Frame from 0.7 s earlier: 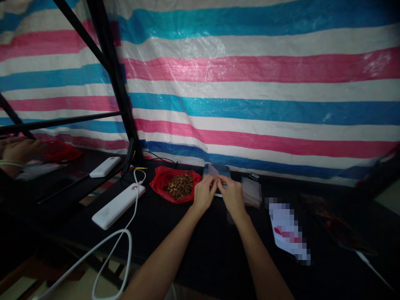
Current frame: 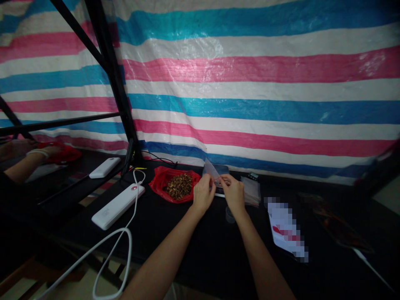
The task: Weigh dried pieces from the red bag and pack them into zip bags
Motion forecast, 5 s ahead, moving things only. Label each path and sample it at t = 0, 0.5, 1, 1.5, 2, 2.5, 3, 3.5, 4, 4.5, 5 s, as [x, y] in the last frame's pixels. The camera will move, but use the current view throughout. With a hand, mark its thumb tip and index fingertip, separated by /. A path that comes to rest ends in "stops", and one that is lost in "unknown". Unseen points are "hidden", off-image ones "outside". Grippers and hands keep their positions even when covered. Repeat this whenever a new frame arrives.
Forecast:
small clear plastic cup: [230, 216] [230, 216] [230, 216] [230, 216] [230, 216] [226, 214] [219, 206] [185, 175] [181, 181] [175, 183] [188, 173]
small clear zip bag: [212, 172] [218, 181] [216, 179] [214, 180] [211, 178] [155, 172] [165, 178] [150, 178] [149, 179] [152, 178] [161, 173]
left hand: [212, 182]/[213, 183] [224, 193]/[222, 173] [219, 186]/[215, 168] [219, 187]/[217, 169] [218, 181]/[214, 169] [156, 170]/[157, 164] [166, 178]/[167, 171] [152, 178]/[150, 172] [147, 177]/[152, 175] [148, 177]/[153, 175] [163, 174]/[163, 166]
right hand: [220, 178]/[218, 178] [222, 179]/[218, 177] [220, 175]/[220, 177] [217, 180]/[216, 181] [227, 177]/[224, 174] [223, 214]/[220, 204] [217, 212]/[218, 201] [191, 175]/[185, 172] [184, 179]/[181, 180] [178, 186]/[174, 180] [189, 177]/[190, 167]

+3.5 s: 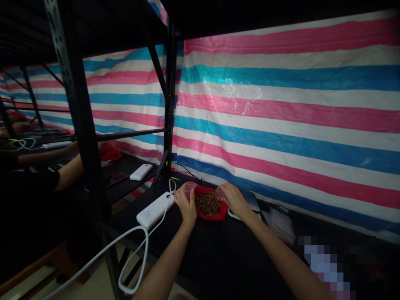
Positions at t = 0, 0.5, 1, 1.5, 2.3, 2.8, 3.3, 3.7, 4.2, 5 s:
small clear plastic cup: [220, 193] [212, 198] [207, 199] [223, 192] [261, 189] [257, 186] [260, 184] [222, 192] [212, 199] [218, 191]
small clear zip bag: [188, 189] [185, 190] [188, 190] [198, 187] [248, 191] [248, 190] [249, 198] stops
left hand: [192, 190]/[189, 184] [185, 188]/[187, 187] [187, 188]/[189, 188] [202, 188]/[200, 181] [256, 196]/[251, 185] [256, 195]/[251, 182] [253, 193]/[250, 180] [193, 206]/[184, 199] [199, 212]/[192, 206] [206, 209]/[198, 197]
right hand: [223, 195]/[217, 191] [215, 197]/[211, 197] [208, 203]/[204, 196] [222, 196]/[223, 186] [260, 192]/[254, 185] [260, 188]/[252, 183] [262, 187]/[258, 177] [225, 194]/[219, 191] [214, 200]/[210, 200] [217, 197]/[215, 188]

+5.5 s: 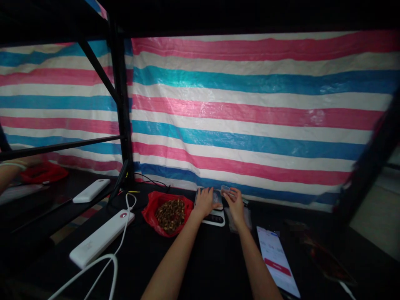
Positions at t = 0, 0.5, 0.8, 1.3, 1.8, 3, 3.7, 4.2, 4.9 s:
small clear plastic cup: [226, 193] [223, 189] [220, 189] [220, 184] [214, 191] [167, 214] [207, 190] [220, 227] [216, 234]
small clear zip bag: [215, 198] [215, 193] [212, 193] [211, 192] [204, 200] [204, 200] [204, 200] [214, 198] [187, 164]
left hand: [222, 204]/[216, 191] [219, 197]/[217, 188] [219, 196]/[216, 187] [218, 196]/[215, 185] [188, 197]/[189, 190] [160, 226]/[152, 222] [186, 212]/[183, 198] [221, 204]/[219, 197] [179, 152]/[187, 152]
right hand: [226, 193]/[230, 188] [225, 191]/[225, 185] [223, 189]/[220, 184] [224, 185]/[220, 178] [215, 192]/[216, 182] [167, 218]/[161, 213] [207, 194]/[211, 185] [219, 230]/[216, 217] [217, 219]/[211, 219]

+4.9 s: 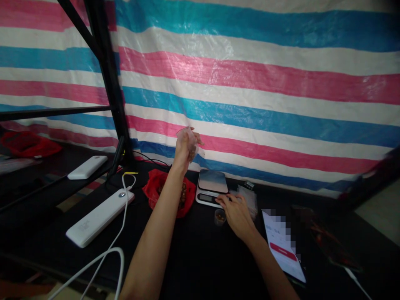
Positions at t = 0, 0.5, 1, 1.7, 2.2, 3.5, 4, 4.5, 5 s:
small clear plastic cup: [220, 217] [220, 217] [220, 217] [219, 213] [220, 206] [238, 195] [240, 190] [239, 174] [227, 171]
small clear zip bag: [193, 144] [188, 142] [192, 141] [208, 146] [220, 178] [220, 183] [223, 180] [225, 180] [218, 177]
left hand: [183, 128]/[193, 129] [174, 123]/[190, 126] [198, 130]/[197, 129] [218, 147]/[212, 142] [227, 187]/[221, 173] [213, 182]/[213, 173] [228, 190]/[227, 176] [233, 187]/[232, 176] [227, 180]/[226, 171]
right hand: [222, 203]/[216, 202] [231, 202]/[225, 201] [228, 203]/[224, 203] [215, 220]/[215, 209] [218, 210]/[216, 199] [234, 195]/[241, 184] [240, 193]/[241, 185] [239, 178]/[240, 171] [236, 171]/[223, 165]

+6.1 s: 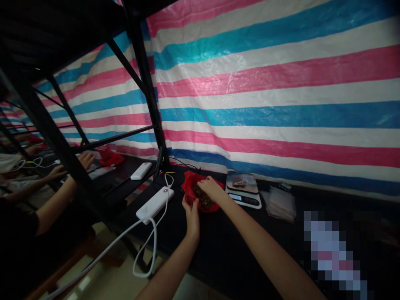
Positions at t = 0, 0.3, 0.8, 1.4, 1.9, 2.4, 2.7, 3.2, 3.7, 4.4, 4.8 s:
small clear plastic cup: [200, 188] [201, 192] [207, 182] [264, 180] [261, 171] [258, 166] [256, 183] [249, 184] [258, 184] [246, 189] [231, 195]
small clear zip bag: [242, 181] [242, 181] [242, 181] [250, 180] [247, 175] [245, 173] [243, 181] stops
left hand: [194, 198]/[186, 193] [195, 199]/[188, 193] [196, 201]/[186, 192] [254, 185]/[253, 173] [255, 179]/[253, 171] [253, 177]/[250, 167] [245, 182]/[242, 167] [173, 223]/[174, 215] [176, 213]/[177, 212] [244, 188]/[245, 188] [198, 200]/[195, 192]
right hand: [202, 187]/[199, 187] [203, 193]/[196, 189] [206, 186]/[206, 177] [266, 179]/[266, 173] [262, 172]/[262, 167] [259, 166]/[257, 158] [256, 185]/[259, 181] [250, 186]/[252, 178] [260, 184]/[258, 177] [249, 190]/[243, 183] [233, 196]/[230, 189]

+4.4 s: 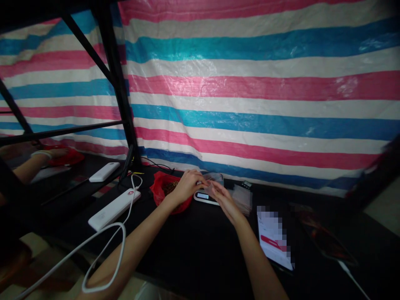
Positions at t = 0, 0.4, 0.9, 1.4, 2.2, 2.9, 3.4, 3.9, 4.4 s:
small clear plastic cup: [211, 188] [197, 194] [179, 197] [173, 203] [227, 173] [223, 172] [217, 167] [223, 178] [223, 180]
left hand: [209, 187]/[210, 187] [163, 201]/[160, 192] [164, 213]/[160, 204] [165, 216]/[158, 204] [213, 186]/[214, 172] [218, 178]/[216, 170] [215, 177]/[213, 168] [218, 185]/[217, 175] [194, 196]/[196, 186]
right hand: [212, 189]/[209, 182] [198, 195]/[197, 189] [183, 199]/[174, 199] [172, 205]/[169, 196] [229, 176]/[230, 168] [227, 172]/[227, 168] [220, 166]/[216, 161] [226, 180]/[227, 176] [226, 181]/[226, 177]

